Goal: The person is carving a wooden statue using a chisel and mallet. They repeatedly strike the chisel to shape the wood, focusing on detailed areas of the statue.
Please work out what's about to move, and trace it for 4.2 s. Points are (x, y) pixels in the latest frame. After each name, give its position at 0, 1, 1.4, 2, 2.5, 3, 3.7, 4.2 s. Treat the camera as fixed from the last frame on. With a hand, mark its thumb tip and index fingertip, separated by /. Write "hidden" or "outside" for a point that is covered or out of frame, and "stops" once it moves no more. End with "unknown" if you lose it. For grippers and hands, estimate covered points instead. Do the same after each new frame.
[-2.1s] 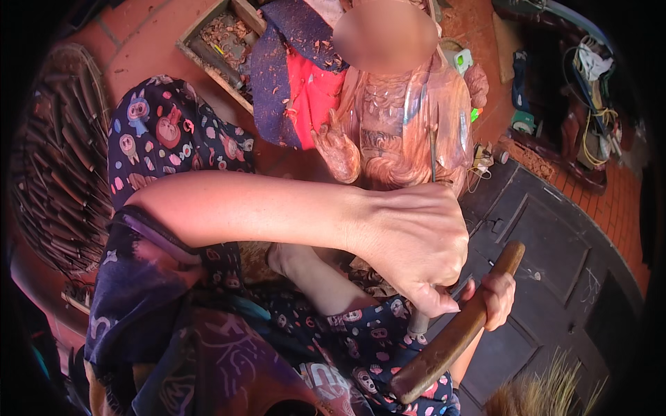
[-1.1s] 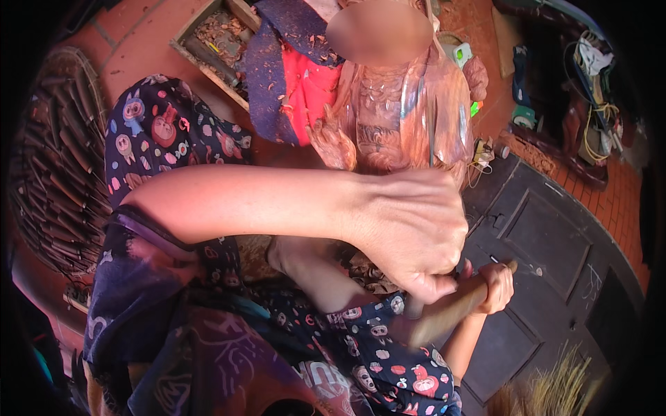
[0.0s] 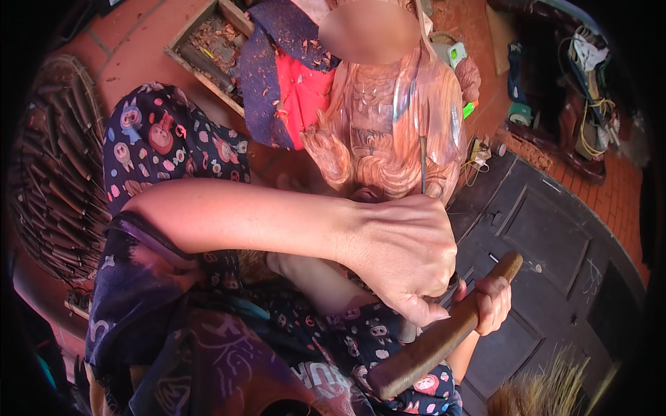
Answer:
long wooden mallet: (447, 333) (402, 341) (376, 296) (370, 286) (371, 293) (386, 262) (381, 257) (372, 274)
narrow-bladed chisel: (424, 185) (310, 201) (76, 187) hidden hidden hidden hidden hidden
left hand: (424, 315)/(402, 277) (375, 328)/(342, 284) (78, 203)/(80, 194) (67, 232)/(63, 233) (66, 239)/(62, 240) (66, 247)/(59, 250) (64, 247)/(59, 253) (72, 247)/(68, 253)
right hand: (486, 263)/(488, 276) (418, 302)/(425, 302) (400, 295)/(398, 285) (398, 287)/(392, 268) (353, 280)/(354, 246) (281, 189)/(271, 185) (283, 190)/(279, 182) (390, 279)/(394, 267)

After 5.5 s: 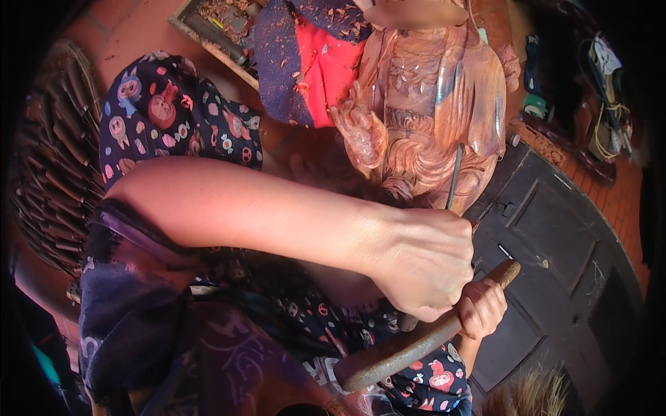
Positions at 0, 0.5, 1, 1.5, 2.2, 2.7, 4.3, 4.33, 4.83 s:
long wooden mallet: (433, 333) (452, 320) (451, 314) (457, 309) (467, 317) (470, 317) (472, 306) (474, 315) (476, 310)
medium-bladed gouge chisel: (450, 201) (453, 191) (446, 181) (437, 174) (444, 170) (448, 168) (446, 143) (450, 144) (450, 135)
left hand: (433, 305)/(413, 278) (441, 291)/(421, 270) (426, 290)/(407, 268) (420, 286)/(408, 264) (434, 291)/(420, 271) (441, 288)/(428, 269) (452, 268)/(440, 249) (455, 269)/(443, 249) (457, 257)/(444, 240)
right hand: (446, 299)/(463, 301) (470, 271)/(487, 290) (472, 264)/(487, 284) (476, 265)/(488, 284) (485, 271)/(500, 292) (486, 265)/(502, 285) (496, 256)/(506, 273) (497, 258)/(508, 275) (497, 249)/(511, 263)

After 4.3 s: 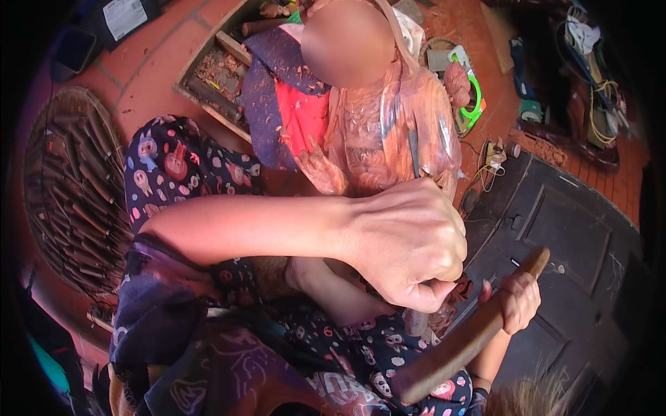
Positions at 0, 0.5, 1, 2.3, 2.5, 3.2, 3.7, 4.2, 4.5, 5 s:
long wooden mallet: (471, 333) (473, 327) (473, 326) (456, 321) (459, 323) (466, 332) (462, 336) (469, 336) (476, 336) (479, 335)
medium-bladed gouge chisel: (416, 171) (415, 162) (419, 190) (416, 159) (418, 161) (422, 194) (428, 190) (429, 177) (430, 176) (431, 168)
left hand: (433, 285)/(417, 267) (434, 273)/(417, 258) (439, 287)/(423, 273) (413, 283)/(400, 264) (416, 280)/(405, 261) (452, 297)/(430, 282) (455, 298)/(435, 282) (457, 291)/(436, 274) (453, 288)/(435, 272) (452, 282)/(434, 267)
right hand: (491, 274)/(505, 290) (491, 265)/(506, 277) (489, 267)/(503, 280) (480, 275)/(494, 292) (481, 274)/(494, 292) (483, 275)/(500, 289) (476, 298)/(499, 294) (486, 280)/(502, 289) (491, 275)/(503, 289) (485, 274)/(504, 284)

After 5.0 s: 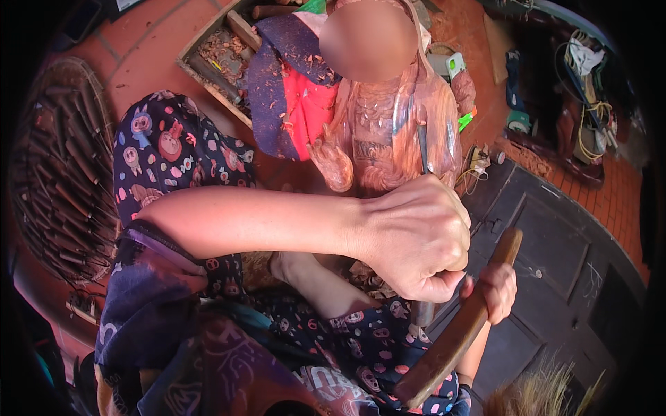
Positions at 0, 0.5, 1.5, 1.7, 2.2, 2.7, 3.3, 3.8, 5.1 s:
long wooden mallet: (463, 326) (461, 319) (442, 323) (442, 316) (446, 311) (452, 325) (437, 329) (378, 307) (381, 273)
medium-bladed gouge chisel: (426, 166) (422, 158) (417, 177) (416, 165) (416, 156) (418, 147) (420, 195) (133, 222) hidden
left hand: (442, 275)/(426, 260) (436, 270)/(421, 253) (421, 281)/(413, 266) (415, 278)/(406, 263) (415, 270)/(405, 253) (421, 266)/(408, 247) (426, 308)/(408, 287) (155, 234)/(148, 211) (79, 203)/(71, 205)
right hand: (468, 268)/(486, 278) (467, 266)/(484, 277) (461, 276)/(478, 283) (464, 272)/(481, 281) (467, 264)/(482, 277) (467, 266)/(484, 279) (446, 281)/(464, 290) (394, 295)/(395, 293) (394, 280)/(405, 267)

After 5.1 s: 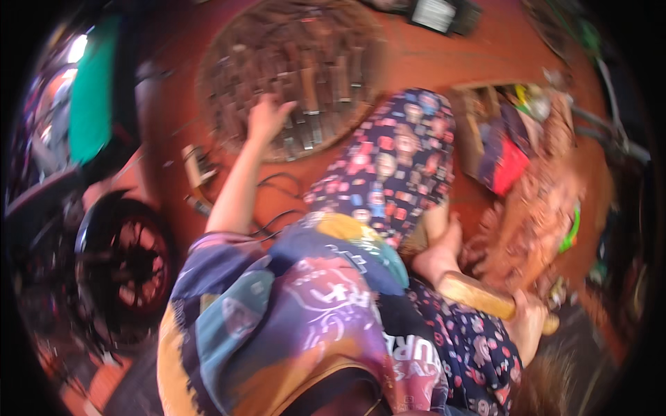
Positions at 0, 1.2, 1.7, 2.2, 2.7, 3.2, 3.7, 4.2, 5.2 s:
long wooden mallet: (493, 302) (526, 342) (521, 332) (529, 335) (541, 336) (548, 337) (544, 333) (539, 341) (526, 328)
wide flat-bladed chisel: (279, 109) (548, 245) (547, 226) (553, 225) (556, 216) (559, 209) (560, 200) (553, 220) (541, 205)
left hand: (290, 104)/(275, 100) (542, 305)/(533, 286) (541, 284)/(538, 270) (556, 280)/(548, 272) (555, 275)/(549, 261) (560, 267)/(554, 255) (559, 263)/(553, 247) (548, 282)/(542, 262) (521, 252)/(521, 236)
right hand: (499, 311)/(512, 302) (537, 323)/(547, 321) (531, 311)/(541, 314) (541, 319)/(551, 314) (556, 303)/(566, 310) (560, 300)/(569, 312) (558, 300)/(565, 312) (551, 305)/(561, 314) (540, 308)/(552, 315)

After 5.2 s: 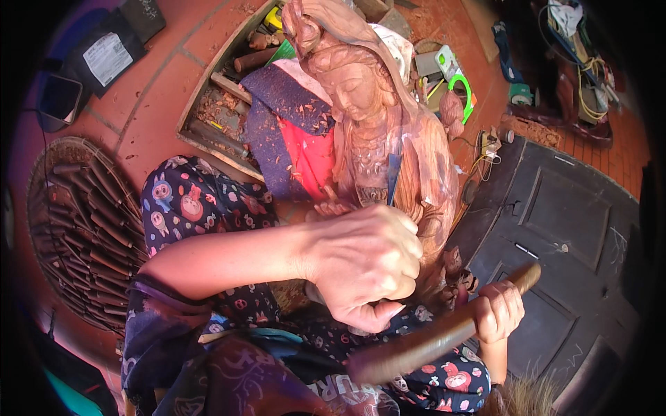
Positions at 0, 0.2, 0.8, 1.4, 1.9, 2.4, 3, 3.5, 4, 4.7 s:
long wooden mallet: (447, 333) (449, 335) (439, 333) (448, 329) (448, 333) (455, 339) (448, 339) (452, 323) (451, 335) (452, 315)
wide flat-bladed chisel: (390, 196) (388, 194) (394, 204) (402, 188) (404, 181) (403, 173) (401, 191) (398, 171) (408, 186) (408, 169)
left hand: (381, 308)/(372, 287) (380, 304)/(371, 284) (392, 318)/(381, 296) (418, 302)/(397, 282) (417, 294)/(395, 275) (419, 294)/(394, 271) (414, 304)/(393, 284) (411, 293)/(389, 271) (420, 301)/(399, 282) (420, 286)/(402, 269)
right hand: (462, 288)/(479, 301) (463, 285)/(477, 299) (457, 292)/(475, 303) (473, 287)/(487, 294) (473, 294)/(484, 292) (471, 287)/(486, 286) (467, 290)/(487, 298) (474, 285)/(488, 284) (469, 301)/(486, 292) (473, 283)/(487, 282)

